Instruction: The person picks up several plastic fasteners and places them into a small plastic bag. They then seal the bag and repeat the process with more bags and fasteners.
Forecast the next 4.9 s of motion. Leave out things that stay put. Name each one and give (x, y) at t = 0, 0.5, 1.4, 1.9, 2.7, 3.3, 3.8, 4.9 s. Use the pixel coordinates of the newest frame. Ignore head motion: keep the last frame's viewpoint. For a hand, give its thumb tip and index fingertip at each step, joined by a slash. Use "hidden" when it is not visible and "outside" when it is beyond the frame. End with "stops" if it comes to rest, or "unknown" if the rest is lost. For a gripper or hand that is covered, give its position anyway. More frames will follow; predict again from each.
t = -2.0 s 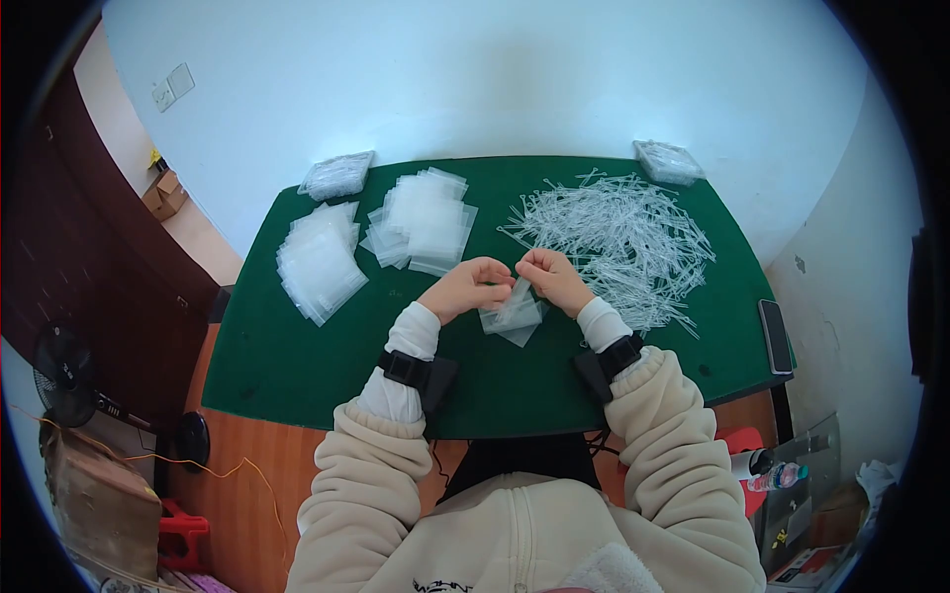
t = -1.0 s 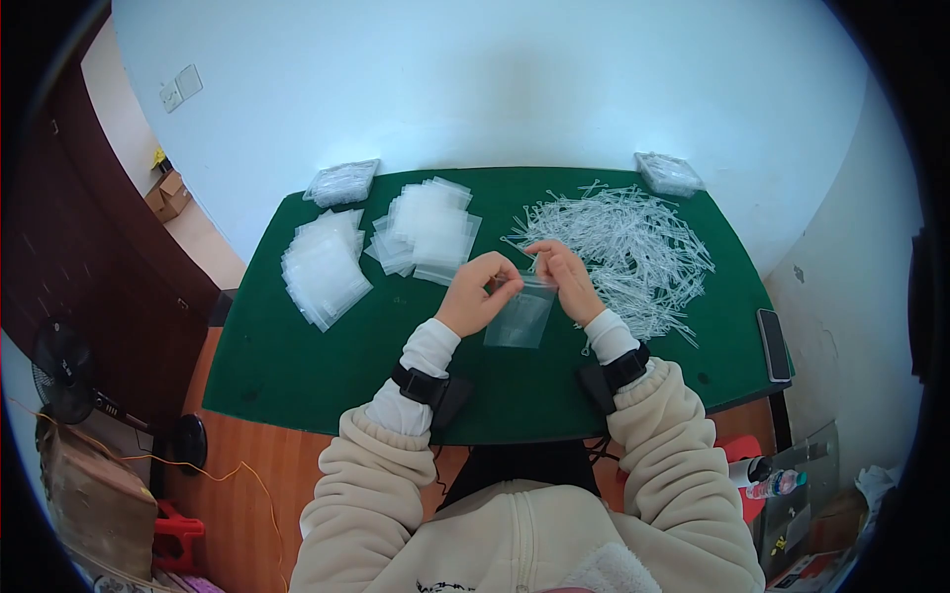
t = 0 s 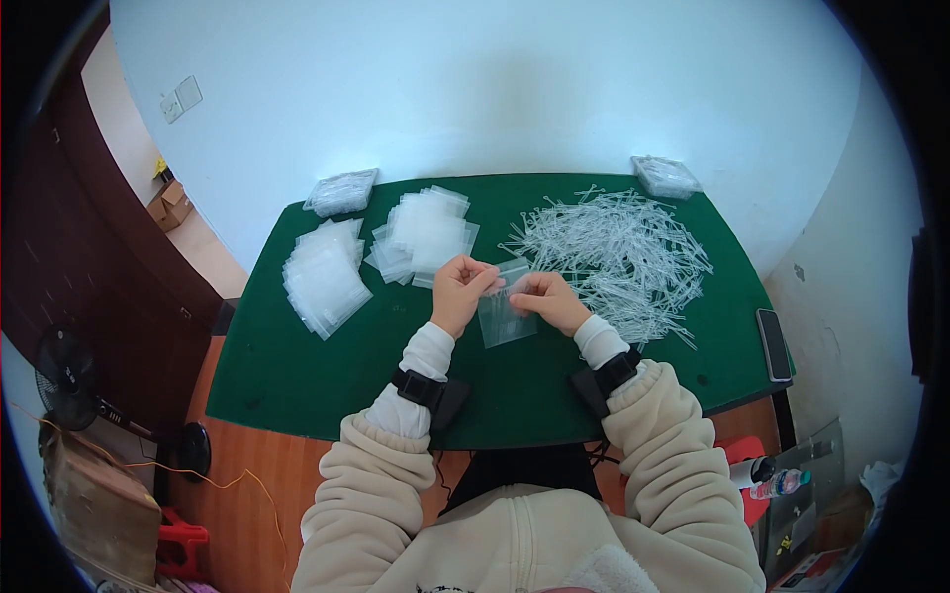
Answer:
small clear zip bag with fasteners: (506, 304) (506, 309) (500, 274) (516, 282) (499, 278) (504, 307) (522, 329) (522, 326)
left hand: (492, 271)/(488, 270) (495, 278)/(495, 284) (464, 255)/(471, 261) (493, 269)/(495, 259) (491, 281)/(487, 274) (500, 283)/(496, 291) (513, 293)/(512, 302) (505, 297)/(502, 297)
right hand: (513, 299)/(514, 300) (512, 297)/(514, 303) (534, 262)/(528, 278) (543, 257)/(539, 278) (525, 274)/(526, 274) (524, 279)/(524, 281) (519, 288)/(518, 289) (520, 298)/(523, 295)

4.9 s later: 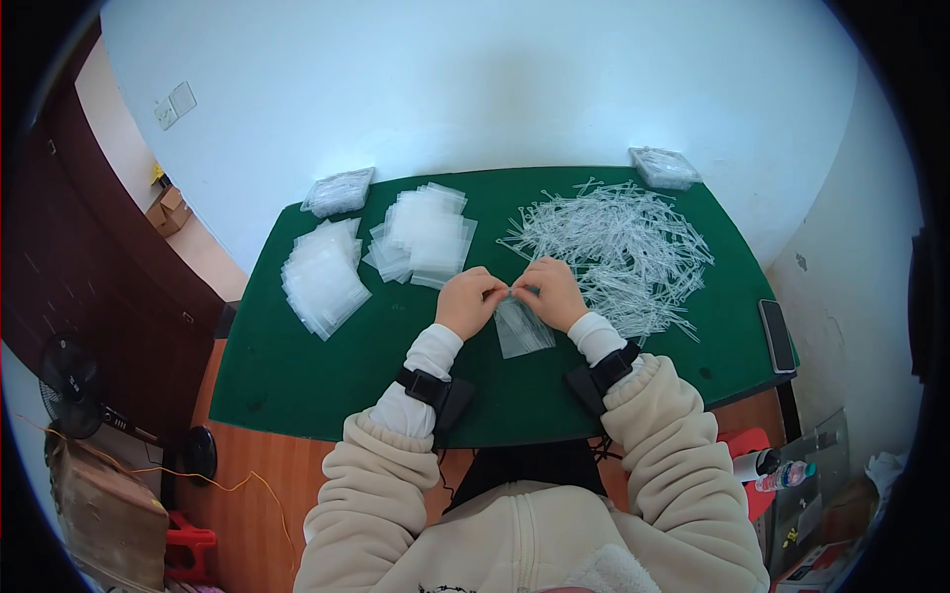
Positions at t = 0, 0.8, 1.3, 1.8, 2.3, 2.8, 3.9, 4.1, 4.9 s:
small clear zip bag with fasteners: (521, 322) (511, 331) (526, 329) (521, 325) (509, 339) (528, 336) (521, 336) (500, 329) (510, 335)
left hand: (503, 293)/(501, 293) (501, 301)/(498, 298) (500, 303)/(497, 301) (494, 300)/(491, 299) (503, 309)/(499, 305) (503, 309)/(499, 306) (506, 311)/(498, 307) (488, 305)/(482, 302) (495, 306)/(491, 304)

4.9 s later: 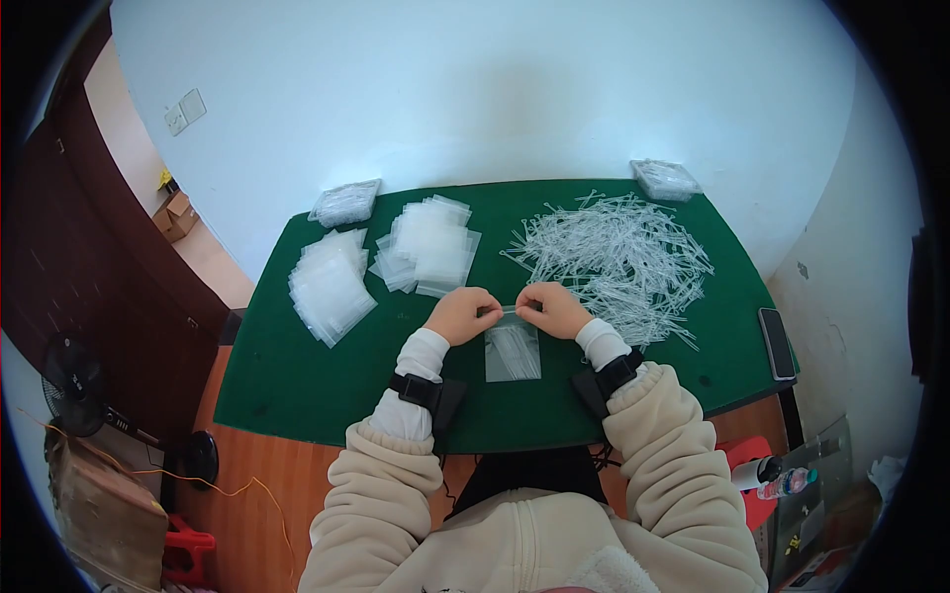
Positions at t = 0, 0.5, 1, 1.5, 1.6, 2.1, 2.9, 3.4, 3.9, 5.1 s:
small clear zip bag with fasteners: (512, 344) (512, 352) (513, 345) (526, 336) (529, 329) (529, 333) (519, 342) (509, 347) stops
left hand: (498, 316)/(494, 313) (507, 321)/(503, 317) (496, 319)/(492, 316) (492, 322)/(488, 321) (490, 319)/(486, 319) (510, 321)/(519, 310) (512, 317)/(508, 324) (508, 311)/(504, 314) (503, 313)/(499, 315) (502, 322)/(498, 321)
right hand: (523, 313)/(524, 310) (520, 315)/(521, 312) (527, 309)/(528, 306) (532, 294)/(534, 294) (536, 288)/(537, 288) (525, 292)/(522, 293) (518, 301)/(518, 306) (516, 312)/(518, 317) (523, 307)/(525, 311) (524, 315)/(525, 312)

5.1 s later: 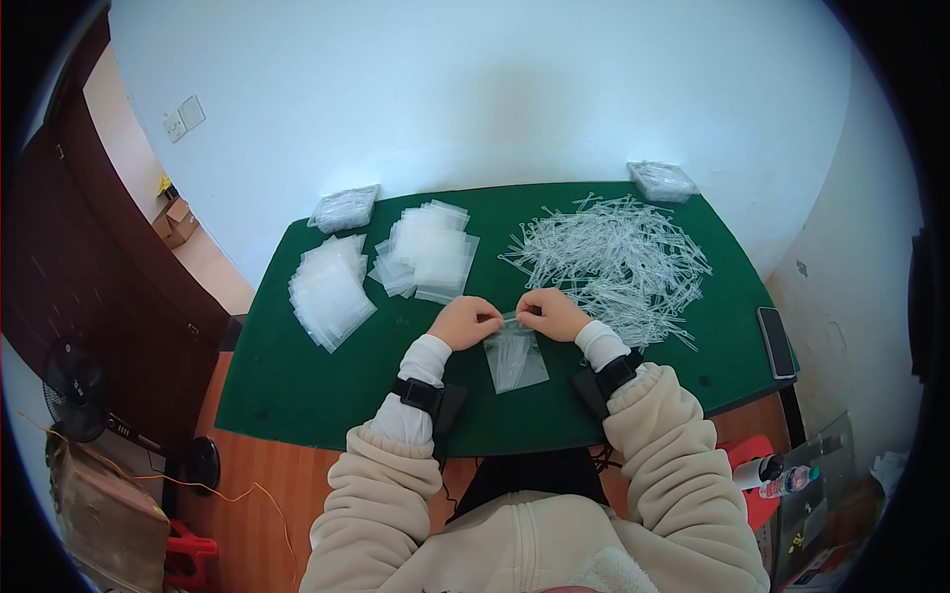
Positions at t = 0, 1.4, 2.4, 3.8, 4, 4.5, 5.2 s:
small clear zip bag with fasteners: (514, 353) (517, 349) (524, 334) (524, 286) (519, 293) (505, 296) (504, 301)
left hand: (501, 326)/(497, 324) (494, 322)/(491, 320) (507, 310)/(501, 310) (492, 286)/(496, 263) (496, 293)/(503, 285) (490, 289)/(486, 293) (485, 280)/(483, 299)
right hand: (522, 318)/(523, 315) (529, 315)/(530, 314) (518, 301)/(522, 303) (551, 267)/(550, 285) (543, 273)/(542, 290) (525, 291)/(529, 295) (524, 289)/(529, 299)

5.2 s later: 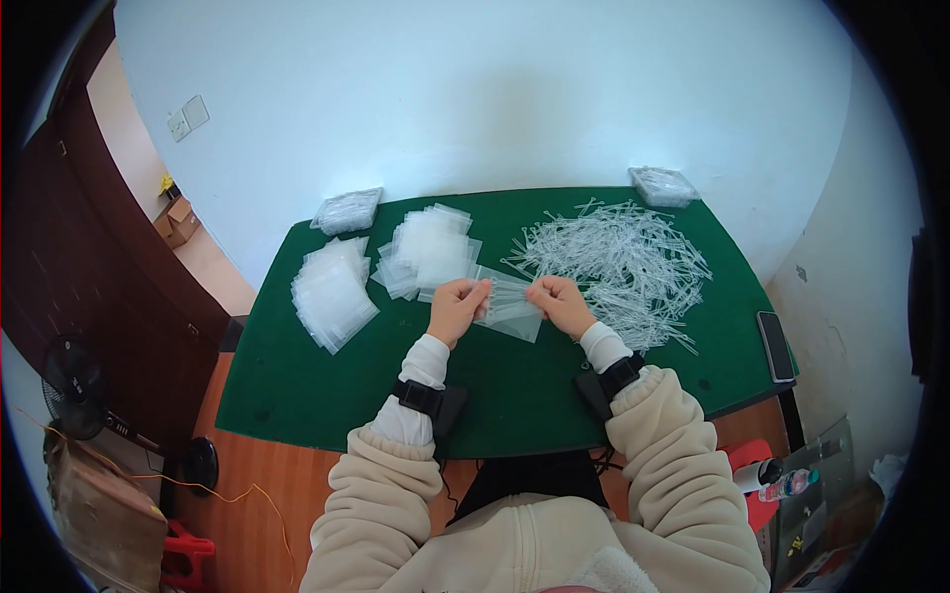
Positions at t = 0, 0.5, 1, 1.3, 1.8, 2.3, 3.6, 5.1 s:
small clear zip bag with fasteners: (508, 304) (510, 298) (503, 289) (504, 296) (376, 324) (354, 314) (332, 320) (332, 320)
small bunch of clear plastic fasteners: hidden hidden hidden hidden hidden hidden (550, 301) (524, 311)
left hand: (488, 283)/(486, 302) (483, 280)/(484, 294) (472, 272)/(477, 284) (474, 290)/(474, 299) (353, 328)/(350, 334) (362, 330)/(343, 293) (489, 272)/(501, 274) (527, 296)/(541, 306)
right hand: (527, 293)/(532, 303) (543, 273)/(548, 293) (528, 290)/(531, 306) (532, 287)/(539, 304) (528, 285)/(539, 302) (568, 283)/(572, 277) (540, 307)/(547, 296) (535, 288)/(534, 285)

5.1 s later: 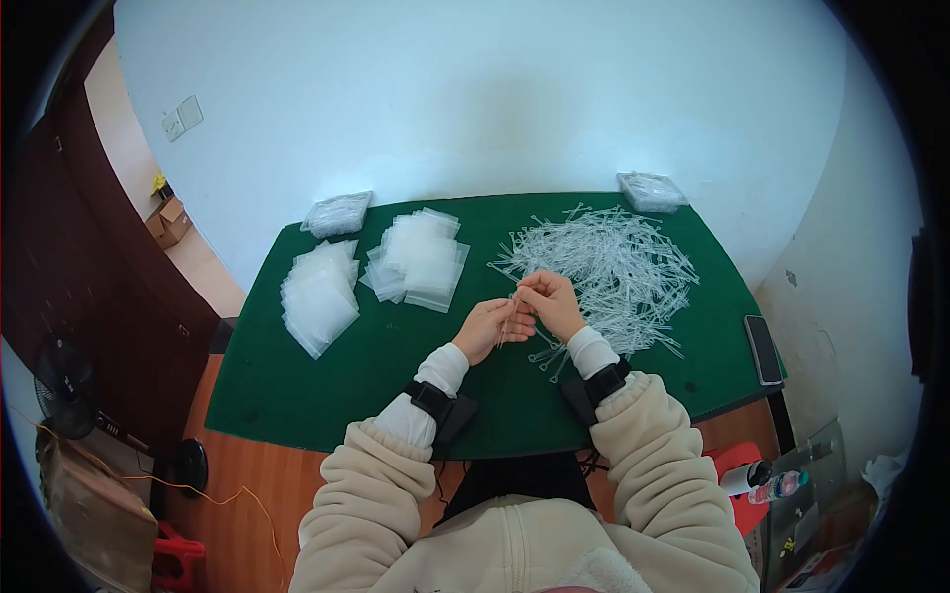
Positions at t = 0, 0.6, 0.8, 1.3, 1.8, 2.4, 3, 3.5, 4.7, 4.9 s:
small bunch of clear plastic fasteners: (511, 314) (514, 323) (514, 323) (515, 325) (508, 315) (499, 307) (482, 301) stops
left hand: (513, 300)/(528, 309) (521, 311)/(535, 317) (521, 311)/(535, 317) (523, 313)/(536, 321) (514, 304)/(523, 314) (502, 295)/(510, 303) (483, 287)/(496, 292) (493, 294)/(506, 299) (478, 286)/(492, 284) (477, 285)/(492, 285)
right hand: (521, 292)/(520, 289) (521, 296)/(520, 292) (521, 294)/(520, 292) (521, 294)/(521, 294) (518, 296)/(519, 295) (519, 296)/(518, 296) (525, 328)/(528, 324) (521, 295)/(520, 289) (499, 318)/(498, 315) (499, 319)/(498, 316)

